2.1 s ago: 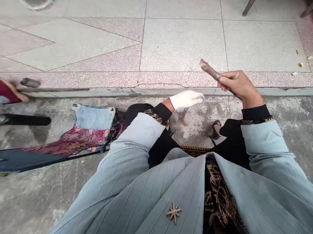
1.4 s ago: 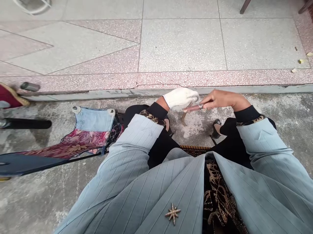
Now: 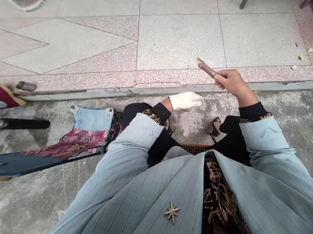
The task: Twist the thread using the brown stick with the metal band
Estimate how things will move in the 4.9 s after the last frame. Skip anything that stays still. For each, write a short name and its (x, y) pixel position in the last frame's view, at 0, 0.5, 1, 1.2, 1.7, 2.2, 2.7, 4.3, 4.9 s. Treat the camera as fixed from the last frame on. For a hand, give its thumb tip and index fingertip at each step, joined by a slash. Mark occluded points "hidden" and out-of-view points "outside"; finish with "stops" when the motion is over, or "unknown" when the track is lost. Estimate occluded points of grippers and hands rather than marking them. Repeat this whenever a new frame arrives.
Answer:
brown stick with metal band: (215, 75) (205, 102) (205, 90) (208, 84) (209, 93) (200, 96) (210, 80) (203, 106) (216, 75)
curved stick wound with gray thread: (180, 107) (181, 107) (182, 108) (183, 109) (182, 108) (181, 108) (184, 110) stops
left hand: (201, 103)/(200, 106) (196, 97)/(197, 98) (198, 97)/(198, 98) (200, 98)/(198, 100) (200, 104)/(197, 104) (193, 96)/(193, 96) (201, 102)/(199, 103) (196, 102)/(195, 103) (202, 103)/(202, 103)
right hand: (211, 74)/(213, 84) (205, 104)/(205, 106) (204, 93)/(208, 98) (205, 89)/(211, 92) (208, 96)/(212, 95) (202, 99)/(201, 98) (210, 84)/(210, 80) (201, 109)/(207, 108) (212, 75)/(215, 82)

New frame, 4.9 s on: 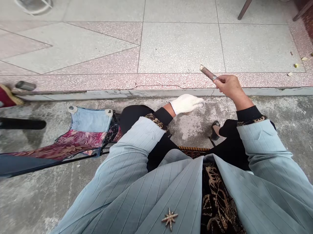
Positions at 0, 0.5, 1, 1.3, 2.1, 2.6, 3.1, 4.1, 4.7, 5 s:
brown stick with metal band: (215, 79) (203, 108) (207, 89) (213, 82) (213, 84) (213, 91) (217, 85) (208, 92) (216, 86) (211, 111)
curved stick wound with gray thread: (184, 112) (182, 112) (184, 112) (185, 113) (185, 115) (176, 119) (182, 122) (179, 125) stops
left hand: (201, 106)/(202, 106) (194, 99)/(194, 98) (198, 101)/(197, 104) (202, 106)/(202, 107) (199, 99)/(199, 102) (202, 107)/(201, 108) (199, 97)/(200, 99) (199, 97)/(197, 100) (201, 104)/(201, 105) (194, 94)/(195, 94)
right hand: (212, 79)/(215, 86) (204, 108)/(206, 110) (206, 93)/(209, 98) (208, 82)/(213, 88) (212, 88)/(211, 94) (212, 93)/(216, 96) (213, 88)/(215, 96) (207, 94)/(207, 99) (214, 88)/(217, 91) (210, 114)/(213, 115)

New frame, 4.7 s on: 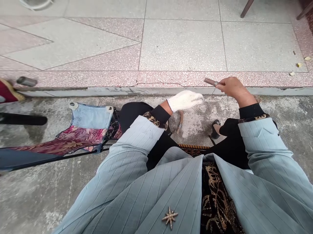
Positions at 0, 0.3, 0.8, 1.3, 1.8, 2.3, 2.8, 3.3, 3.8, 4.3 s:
brown stick with metal band: (217, 84) (211, 109) (218, 75) (212, 88) (220, 83) (208, 99) (219, 87) (210, 100) (226, 74) (214, 90)
left hand: (201, 102)/(201, 103) (195, 92)/(195, 92) (210, 94)/(210, 101) (211, 99)/(208, 108) (208, 107)/(204, 113) (203, 111)/(195, 111) (204, 109)/(203, 114) (203, 104)/(199, 109) (205, 100)/(203, 111) (203, 106)/(200, 107)
right hand: (215, 86)/(218, 89) (211, 112)/(213, 114) (217, 77)/(221, 86) (210, 91)/(213, 94) (222, 84)/(221, 90) (207, 103)/(211, 104) (222, 87)/(217, 92) (210, 103)/(213, 104) (226, 72)/(222, 81) (214, 92)/(216, 93)

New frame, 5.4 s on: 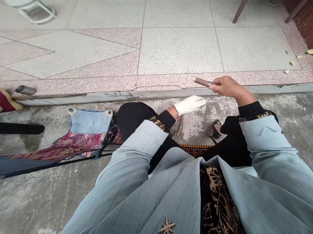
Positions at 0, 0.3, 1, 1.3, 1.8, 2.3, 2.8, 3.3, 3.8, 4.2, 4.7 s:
brown stick with metal band: (210, 85) (207, 97) (207, 87) (206, 90) (207, 116) (212, 87) (211, 102) (209, 92) (209, 105) (213, 84) (211, 100)
curved stick wound with gray thread: (180, 125) (180, 125) (180, 125) (180, 125) (180, 125) (188, 122) (187, 116) (192, 120) (190, 117) (188, 118) (185, 119)
left hand: (208, 101)/(203, 110) (204, 104)/(198, 109) (206, 101)/(202, 107) (205, 103)/(200, 109) (203, 110)/(200, 113) (207, 109)/(202, 113) (202, 100)/(200, 106) (206, 110)/(203, 115) (205, 103)/(204, 108) (206, 106)/(203, 111) (203, 100)/(199, 105)
right hand: (207, 87)/(213, 92) (207, 99)/(209, 99) (202, 88)/(209, 95) (203, 91)/(209, 96) (210, 119)/(214, 120) (207, 87)/(213, 92) (211, 106)/(213, 109) (206, 94)/(210, 97) (209, 109)/(211, 111) (207, 84)/(212, 91) (208, 105)/(208, 106)

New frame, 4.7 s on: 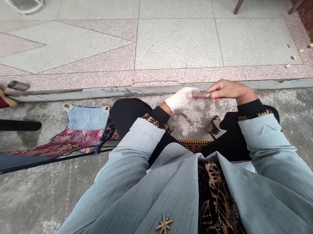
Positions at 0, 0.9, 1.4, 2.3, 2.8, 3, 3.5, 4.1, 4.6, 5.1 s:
brown stick with metal band: (209, 96) (208, 101) (212, 89) (201, 106) (202, 93) (208, 81) (205, 109) (209, 82) (207, 98) (207, 95)
curved stick wound with gray thread: (183, 115) (184, 113) (182, 113) (189, 125) stops
left hand: (201, 95)/(198, 101) (201, 101)/(199, 105) (202, 96)/(200, 101) (194, 95)/(194, 97) (195, 95)/(193, 100) (203, 106)/(200, 109) (198, 101)/(197, 103) (204, 101)/(200, 105) (201, 102)/(198, 106) (202, 99)/(201, 103)
right hand: (207, 101)/(206, 102) (209, 103)/(211, 105) (209, 92)/(211, 96) (203, 108)/(202, 108) (203, 98)/(202, 98) (205, 84)/(208, 88) (207, 111)/(211, 112) (208, 87)/(212, 91) (208, 101)/(210, 101) (208, 99)/(211, 101)

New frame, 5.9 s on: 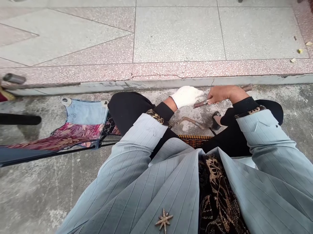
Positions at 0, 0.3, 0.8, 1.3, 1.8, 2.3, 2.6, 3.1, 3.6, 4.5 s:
brown stick with metal band: (206, 102) (218, 73) (214, 79) (208, 109) (221, 62) (220, 65) (219, 67) (218, 74) (208, 108) (217, 95)
left hand: (201, 98)/(199, 99) (203, 89)/(203, 94) (201, 93)/(200, 97) (197, 90)/(199, 93) (205, 96)/(204, 100) (199, 90)/(197, 94) (202, 92)/(198, 97) (202, 93)/(200, 98) (192, 81)/(195, 84) (198, 93)/(198, 96)
right hand: (207, 106)/(213, 105) (215, 78)/(217, 82) (214, 82)/(216, 83) (209, 112)/(214, 113) (217, 66)/(220, 73) unknown

